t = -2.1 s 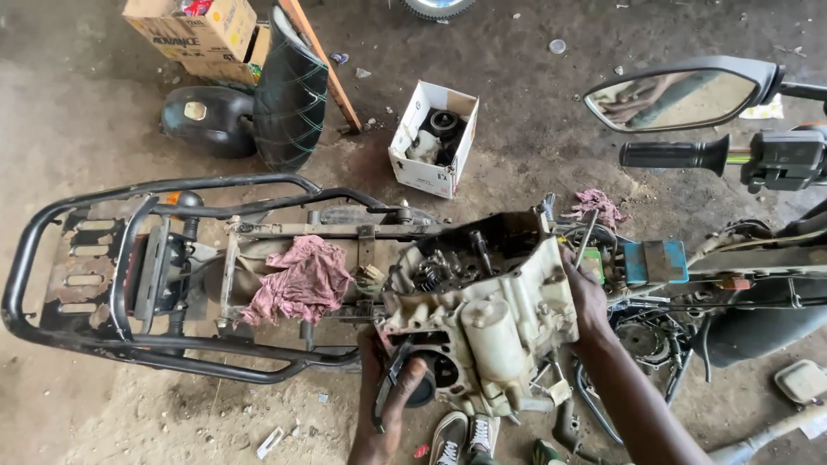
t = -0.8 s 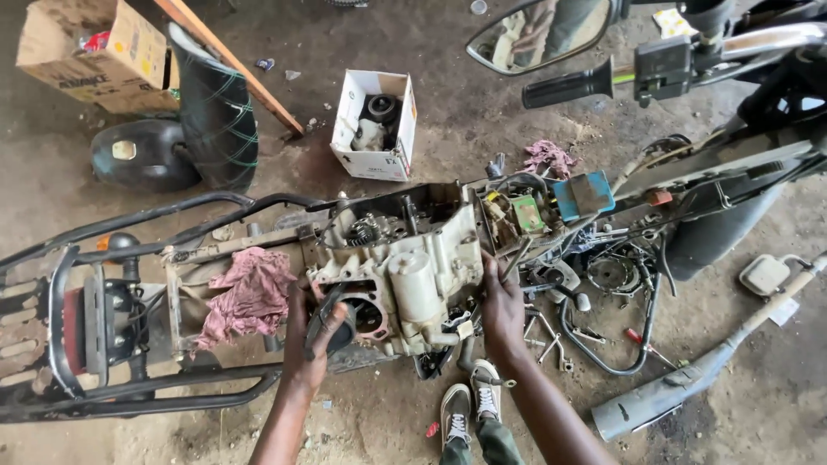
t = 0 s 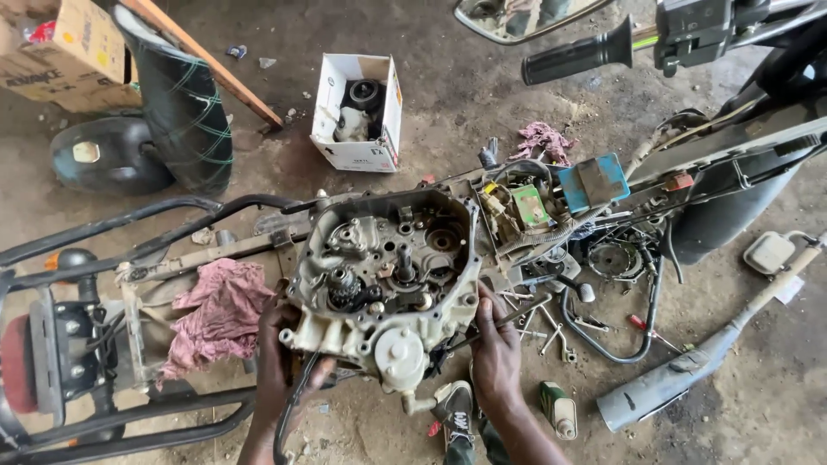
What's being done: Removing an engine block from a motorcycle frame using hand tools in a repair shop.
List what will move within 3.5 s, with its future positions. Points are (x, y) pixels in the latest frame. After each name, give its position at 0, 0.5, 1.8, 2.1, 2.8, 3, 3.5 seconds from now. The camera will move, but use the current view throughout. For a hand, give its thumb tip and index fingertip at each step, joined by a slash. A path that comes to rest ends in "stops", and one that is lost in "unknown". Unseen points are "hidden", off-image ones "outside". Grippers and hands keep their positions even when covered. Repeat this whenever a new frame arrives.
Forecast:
silver engine crankcase: (385, 284) (384, 295) (389, 293) (392, 298) (394, 301) (388, 303) (394, 307)
thin steel rod: (507, 320) (496, 336) (490, 333) (488, 337) (470, 352) (478, 351) (488, 343)
left hand: (331, 360)/(294, 303) (329, 364)/(286, 299) (329, 376)/(286, 319) (336, 384)/(308, 343) (348, 380)/(304, 338) (347, 406)/(294, 339) (378, 395)/(401, 338)
right hand: (485, 308)/(475, 286) (478, 316)/(474, 294) (479, 321)/(479, 296) (481, 322)/(484, 299) (457, 351)/(475, 316) (452, 350)/(479, 313) (450, 351)/(467, 321)

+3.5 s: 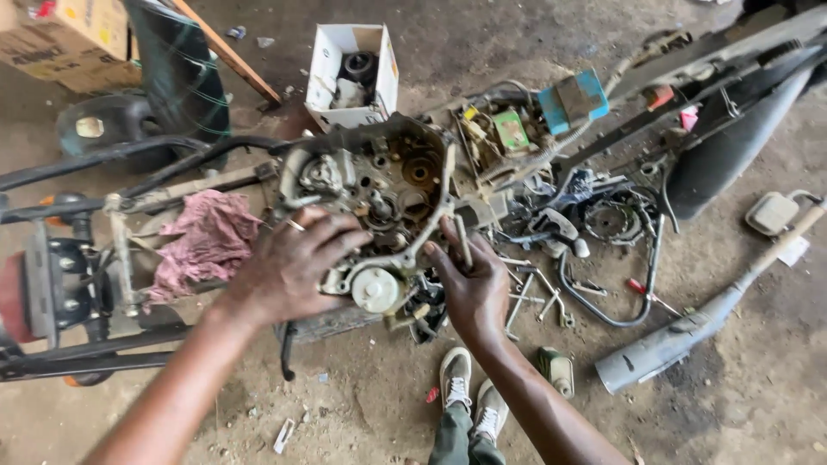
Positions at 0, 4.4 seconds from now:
silver engine crankcase: (368, 207) (375, 238)
left hand: (355, 298)/(374, 234) (349, 258)/(337, 186)
right hand: (424, 252)/(441, 221) (440, 307)/(438, 298)

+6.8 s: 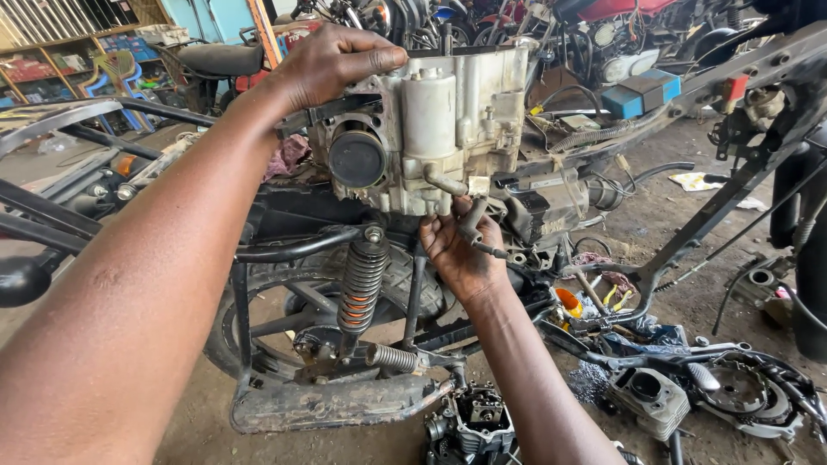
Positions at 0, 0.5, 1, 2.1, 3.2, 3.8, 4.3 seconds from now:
right hand: (463, 203)/(461, 203) (485, 197)/(463, 213) (467, 205)/(461, 201) (460, 212)/(461, 202) (462, 201)/(459, 206) (464, 205)/(459, 203) (457, 208)/(465, 214)

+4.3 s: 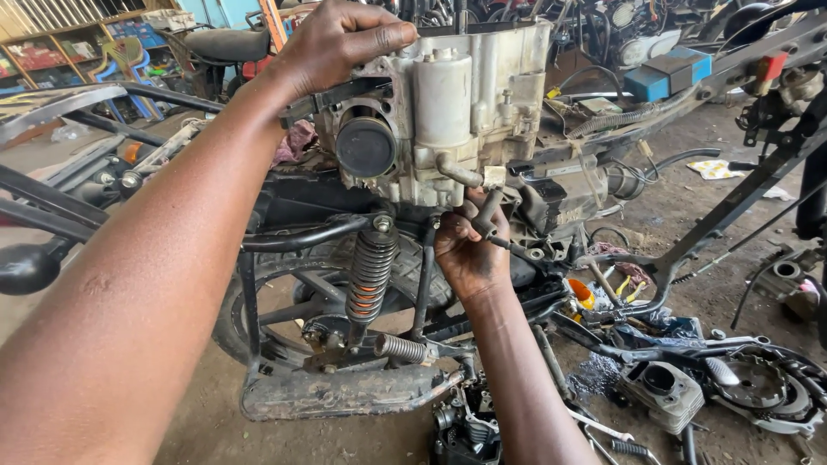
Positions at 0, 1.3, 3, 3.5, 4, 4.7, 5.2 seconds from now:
silver engine crankcase: (437, 114) (435, 118) hidden (426, 116) (433, 122) (448, 77) (448, 67)
T-handle socket wrench: hidden hidden outside outside (558, 395) (553, 253) (507, 241)
right hand: (472, 195)/(481, 201) (480, 201)/(483, 199) outside unknown

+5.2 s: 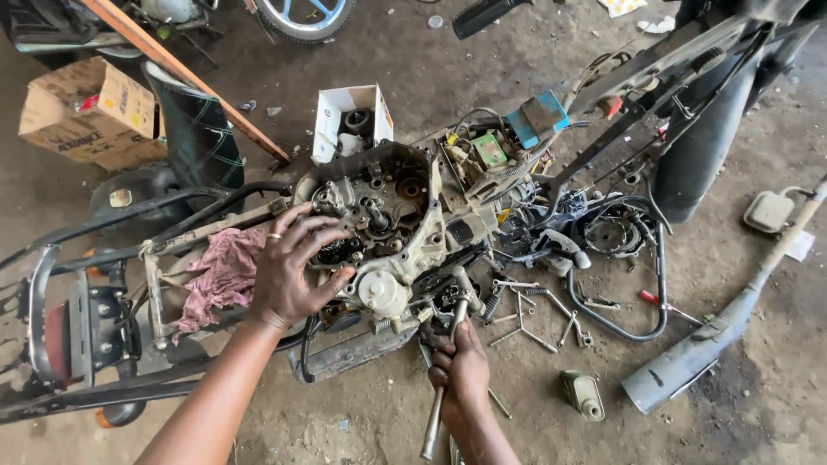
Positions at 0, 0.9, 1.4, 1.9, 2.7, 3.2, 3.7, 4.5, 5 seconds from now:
silver engine crankcase: (372, 230) (367, 227) (367, 231) (370, 231) (375, 245) (374, 281) (373, 271) stops
T-handle socket wrench: (443, 377) (437, 361) (441, 366) (433, 363) (458, 277) (472, 274) (478, 254) (446, 249) (452, 228)
left hand: (352, 272)/(344, 234) (354, 271)/(345, 232) (351, 271)/(343, 234) (352, 268)/(345, 231) (360, 284)/(338, 221) (361, 251)/(303, 207) (351, 224)/(298, 180) (331, 192)/(309, 197) (305, 190)/(319, 204)
right hand: (461, 329)/(456, 309) (447, 319)/(454, 299) (458, 324)/(462, 304) (439, 326)/(446, 306) (444, 257)/(452, 249) (456, 273)/(468, 263) (458, 248)/(457, 252) (457, 234)/(456, 238) (457, 219)/(467, 238)

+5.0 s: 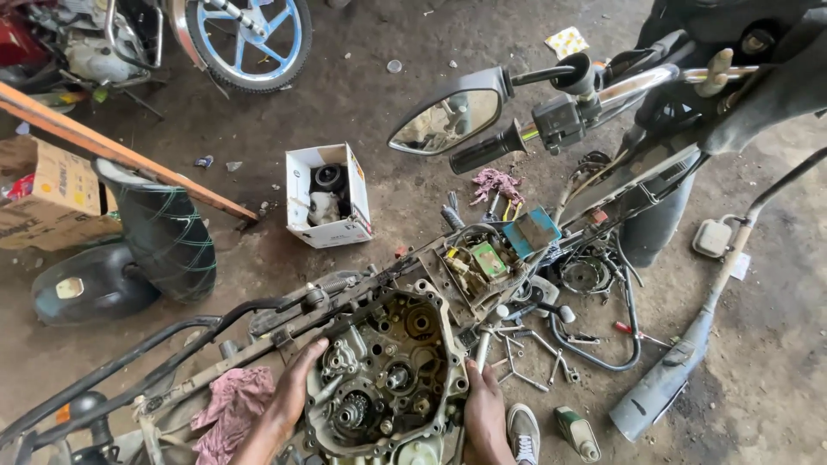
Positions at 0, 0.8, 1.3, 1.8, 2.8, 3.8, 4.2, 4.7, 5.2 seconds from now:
silver engine crankcase: (385, 377) (378, 334) (369, 327) (361, 323) (352, 302) (352, 302) hidden hidden hidden
T-handle socket wrench: (476, 381) (471, 335) (507, 351) (573, 375) outside (515, 420) (512, 402) (521, 401) (521, 401)
small steel bolt: hidden hidden hidden hidden hidden (475, 372) (475, 372) (475, 372) (463, 345)
left hand: (316, 344)/(325, 338) (306, 312)/(319, 314) (320, 303)/(306, 310) (320, 307)/(301, 304) (293, 442)/(291, 422) (400, 433)/(389, 432) (397, 434)/(379, 411) (384, 427)/(377, 404) (389, 424)/(377, 404)
right hand: (474, 361)/(480, 364) (467, 316)/(460, 308) (492, 325)/(482, 320) (559, 349)/(543, 340) outside (522, 427)/(522, 427) (526, 405)/(509, 398) (494, 376)/(492, 381) (462, 351)/(461, 357)

